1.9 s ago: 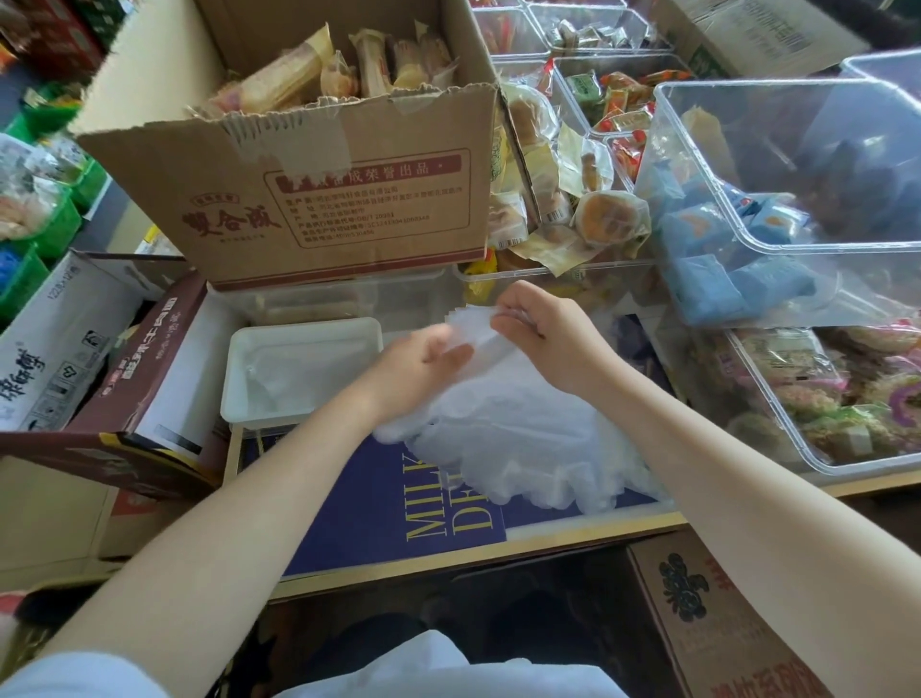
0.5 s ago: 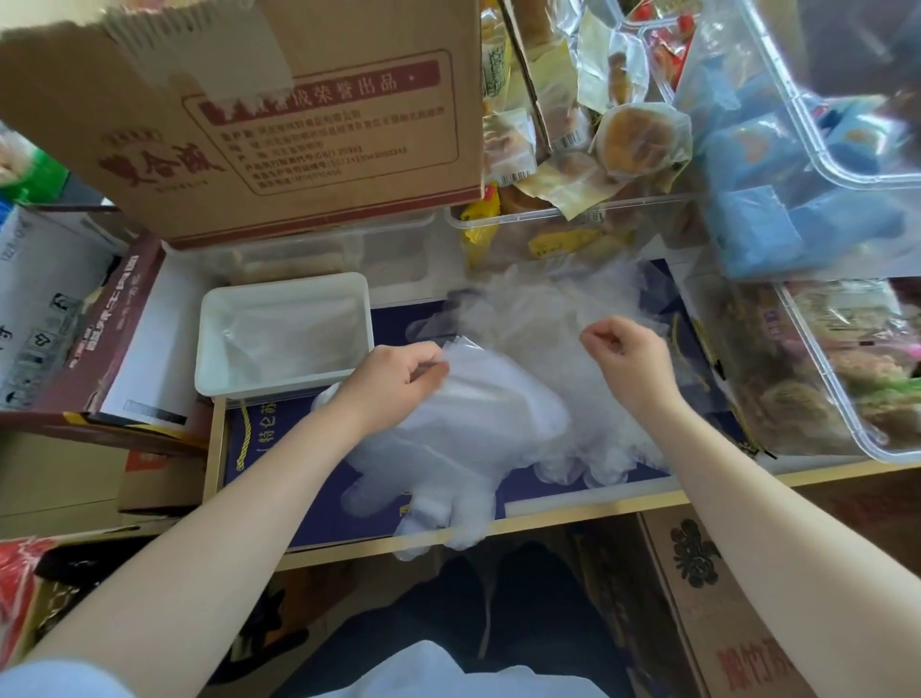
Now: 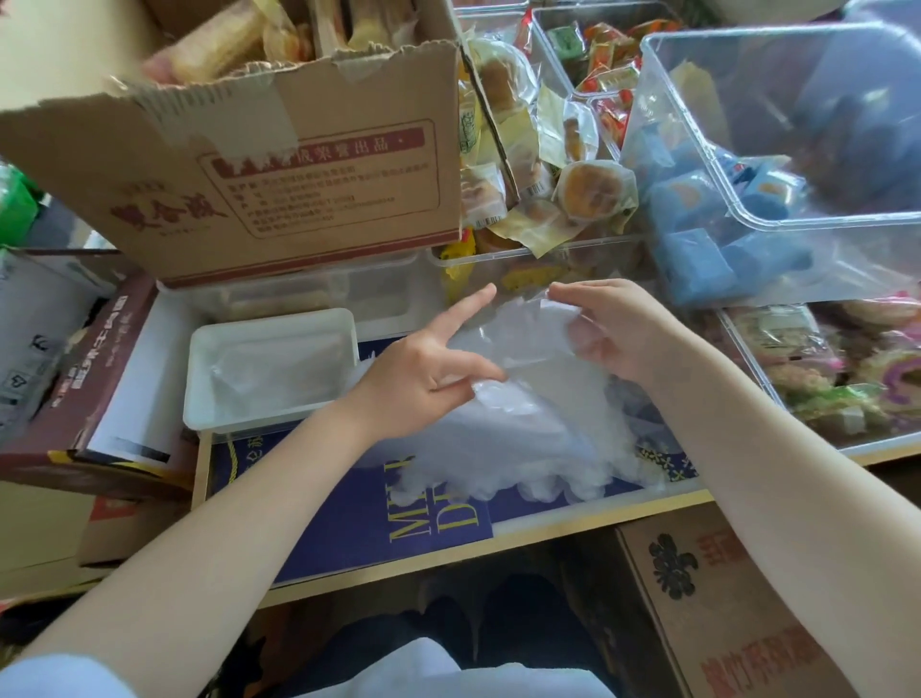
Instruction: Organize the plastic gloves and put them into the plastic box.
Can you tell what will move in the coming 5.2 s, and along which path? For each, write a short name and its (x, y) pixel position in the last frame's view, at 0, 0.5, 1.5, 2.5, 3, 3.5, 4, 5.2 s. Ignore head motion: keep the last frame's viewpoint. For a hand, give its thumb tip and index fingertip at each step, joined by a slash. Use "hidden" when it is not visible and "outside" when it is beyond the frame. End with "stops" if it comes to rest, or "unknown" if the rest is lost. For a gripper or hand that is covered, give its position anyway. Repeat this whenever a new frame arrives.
bunch of clear plastic gloves: (468, 425) (424, 405) (373, 429) (441, 407) (435, 391) (458, 400) (485, 436) (477, 412)
clear plastic glove: (540, 353) (516, 329) (500, 334) hidden hidden hidden hidden hidden
left hand: (478, 379)/(505, 384) (441, 332)/(452, 331) (380, 347)/(377, 371) (453, 317)/(465, 329) (427, 311)/(456, 316) (436, 359)/(439, 364) (448, 410)/(431, 422) (430, 391)/(440, 371)
right hand: (545, 289)/(542, 303) (558, 262)/(562, 288) (518, 267)/(518, 272) (458, 321)/(457, 312) (457, 316)/(468, 305) (455, 338)/(470, 321) (474, 369)/(473, 371) (488, 365)/(528, 318)

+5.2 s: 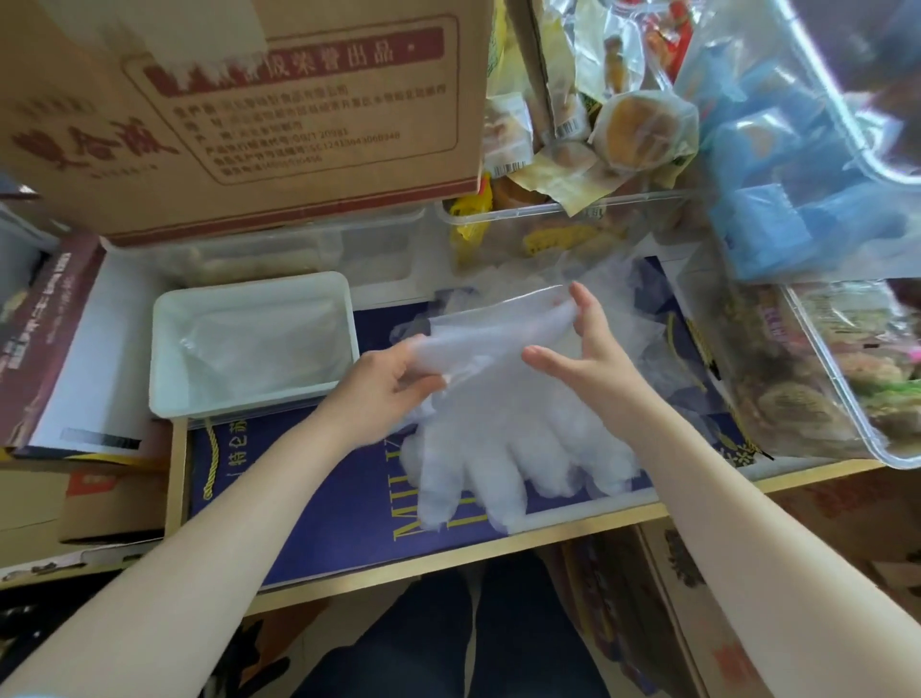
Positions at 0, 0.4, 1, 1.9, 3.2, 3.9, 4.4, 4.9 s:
bunch of clear plastic gloves: (497, 403) (484, 367) (508, 411) (508, 377) (455, 415) (428, 415) (399, 363) (414, 342)
left hand: (441, 377)/(454, 354) (438, 333)/(440, 301) (414, 360)/(459, 367) (448, 366)/(456, 357) (422, 372)/(403, 356) (406, 369)/(357, 305) (362, 345)/(358, 338) (373, 323)/(381, 312)
right hand: (512, 350)/(556, 290) (537, 366)/(523, 355) (546, 385)/(556, 374) (564, 362)/(560, 359) (467, 390)/(477, 402) (417, 389)/(431, 380) (445, 313)/(423, 312) (461, 339)/(452, 314)

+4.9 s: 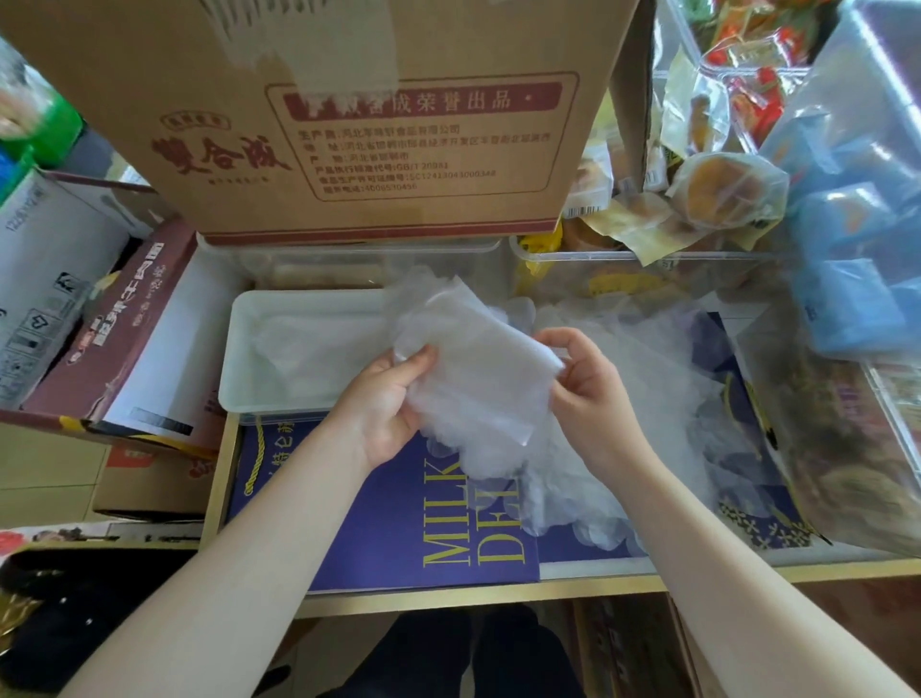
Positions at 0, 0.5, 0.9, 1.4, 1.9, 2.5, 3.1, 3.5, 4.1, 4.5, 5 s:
bunch of clear plastic gloves: (478, 371) (469, 384) (464, 397) (480, 432) (411, 406) (335, 357) (331, 343) (325, 347) (345, 352) (357, 360) (358, 357)
left hand: (438, 346)/(448, 337) (435, 360)/(445, 353) (431, 376)/(449, 355) (472, 373)/(440, 280) (367, 346)/(365, 338) (284, 336)/(293, 340) (289, 313)/(264, 307) (294, 348)/(283, 327) (311, 397)/(287, 356) (331, 395)/(309, 328) (318, 368)/(306, 334)
right hand: (526, 376)/(524, 350) (552, 385)/(562, 379) (491, 393)/(493, 394) (490, 371)/(496, 380) (433, 377)/(438, 368) (402, 331)/(390, 305) (362, 378)/(344, 349) (364, 348)/(350, 306) (364, 389)/(380, 315) (410, 368)/(396, 343) (436, 385)/(428, 372)

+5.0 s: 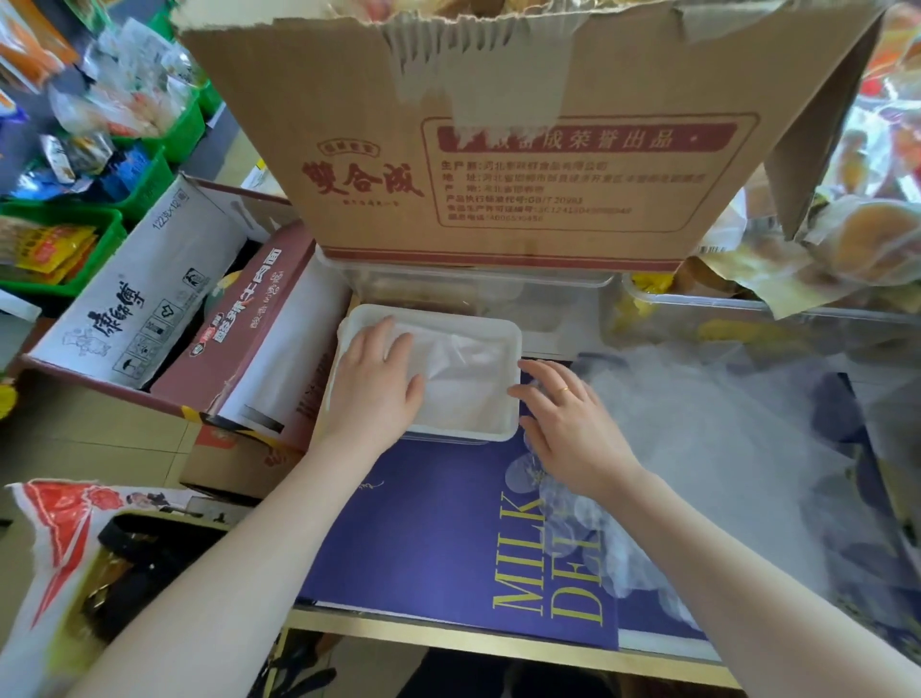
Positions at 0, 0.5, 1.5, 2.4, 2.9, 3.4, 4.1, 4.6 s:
bunch of clear plastic gloves: (446, 377) (403, 372) (421, 371) (431, 381) (441, 374) stops
left hand: (408, 384)/(400, 349) (350, 359)/(356, 335) (393, 346)/(383, 334) (393, 342)/(401, 336) (373, 355)/(386, 320) (431, 411)/(408, 390) (622, 447)/(607, 455) (697, 485)/(717, 441)
right hand: (526, 418)/(516, 402) (423, 350)/(414, 322) (415, 340)/(422, 320) (412, 343)/(410, 343) (484, 409)/(473, 379) (477, 417)/(482, 370) (703, 477)/(724, 467) (747, 481)/(757, 486)

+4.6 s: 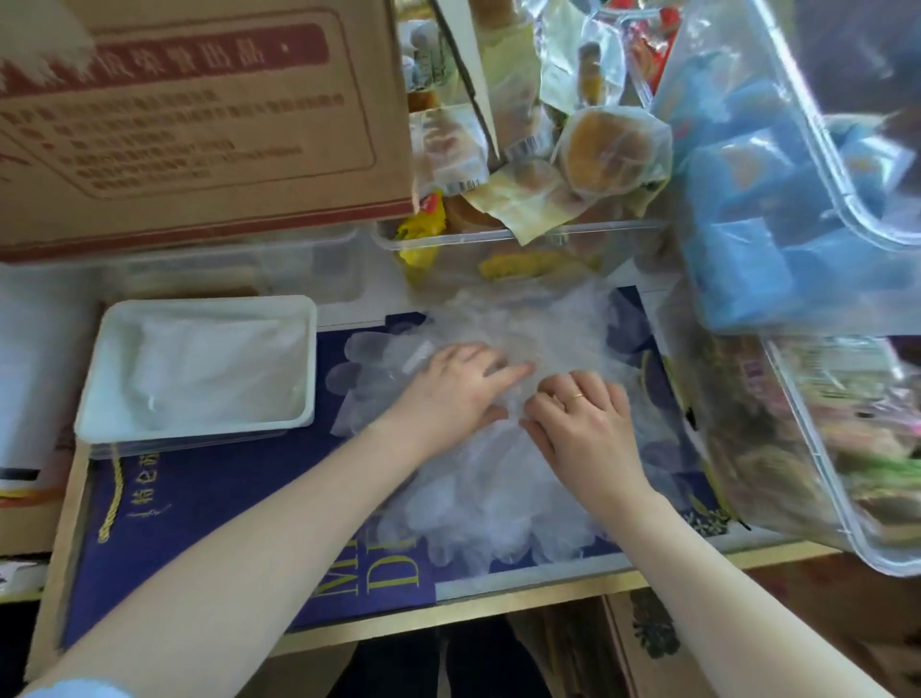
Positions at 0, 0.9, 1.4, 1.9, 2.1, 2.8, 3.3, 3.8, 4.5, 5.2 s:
thin bunch of clear plastic gloves: hidden (532, 442) (454, 525) (433, 506) (460, 461) (423, 506) (424, 498) (437, 432) (545, 444) (591, 472)
clear plastic glove: hidden hidden hidden hidden hidden hidden (537, 401) (590, 316) hidden hidden
left hand: (494, 425)/(509, 377) (549, 402)/(532, 409) (453, 464)/(451, 417) (410, 378)/(418, 379) (474, 388)/(458, 357) (386, 438)/(390, 438) (381, 406)/(400, 410) (372, 334)/(398, 346) (538, 300)/(598, 299) (574, 336)/(619, 352)
right hand: (528, 411)/(540, 413) (570, 362)/(581, 375) (506, 411)/(509, 418) (493, 433)/(500, 436) (497, 385)/(506, 396) (541, 416)/(563, 377) (575, 353)/(566, 347) (660, 224)/(661, 239) (607, 322)/(564, 330) (616, 345)/(651, 346)

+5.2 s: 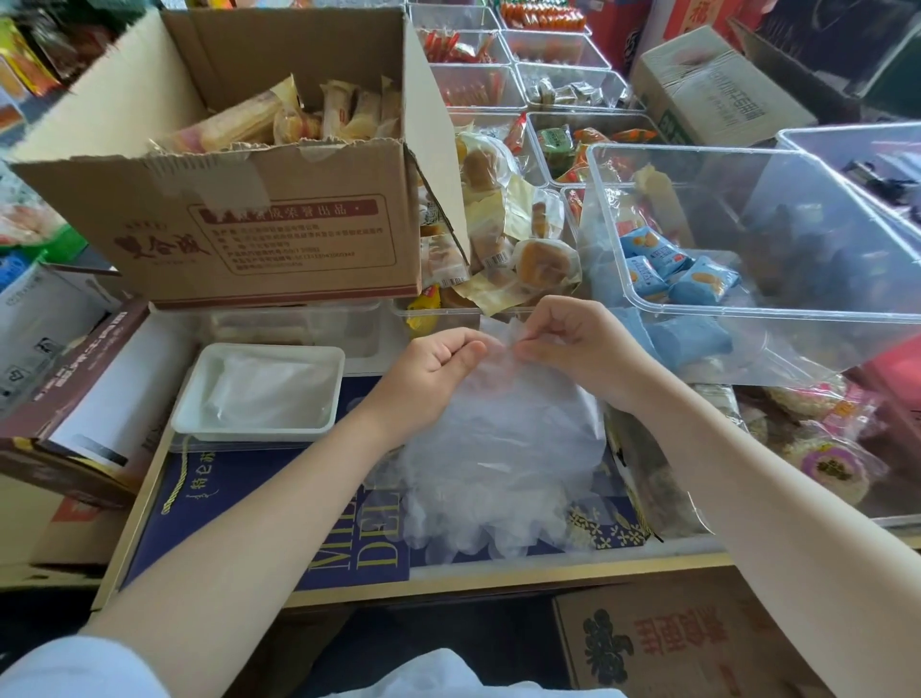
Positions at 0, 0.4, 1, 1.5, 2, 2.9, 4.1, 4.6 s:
thin bunch of clear plastic gloves: (497, 417) (524, 431) (522, 429) (504, 455) (415, 449) (391, 484) (295, 418) (330, 403)
clear plastic glove: hidden hidden hidden hidden hidden (472, 405) (402, 394) hidden
left hand: (485, 340)/(507, 349) (463, 416)/(480, 420) (501, 372)/(501, 378) (451, 413)/(456, 415) (358, 379)/(362, 402) (397, 422)/(390, 440) (295, 338)/(297, 363) (346, 316)/(350, 344)
right hand: (514, 353)/(523, 347) (519, 360)/(499, 339) (497, 347)/(527, 355) (477, 364)/(484, 378) (465, 437)/(486, 440) (493, 410)/(497, 413) (407, 319)/(405, 329) (353, 339)/(365, 343)

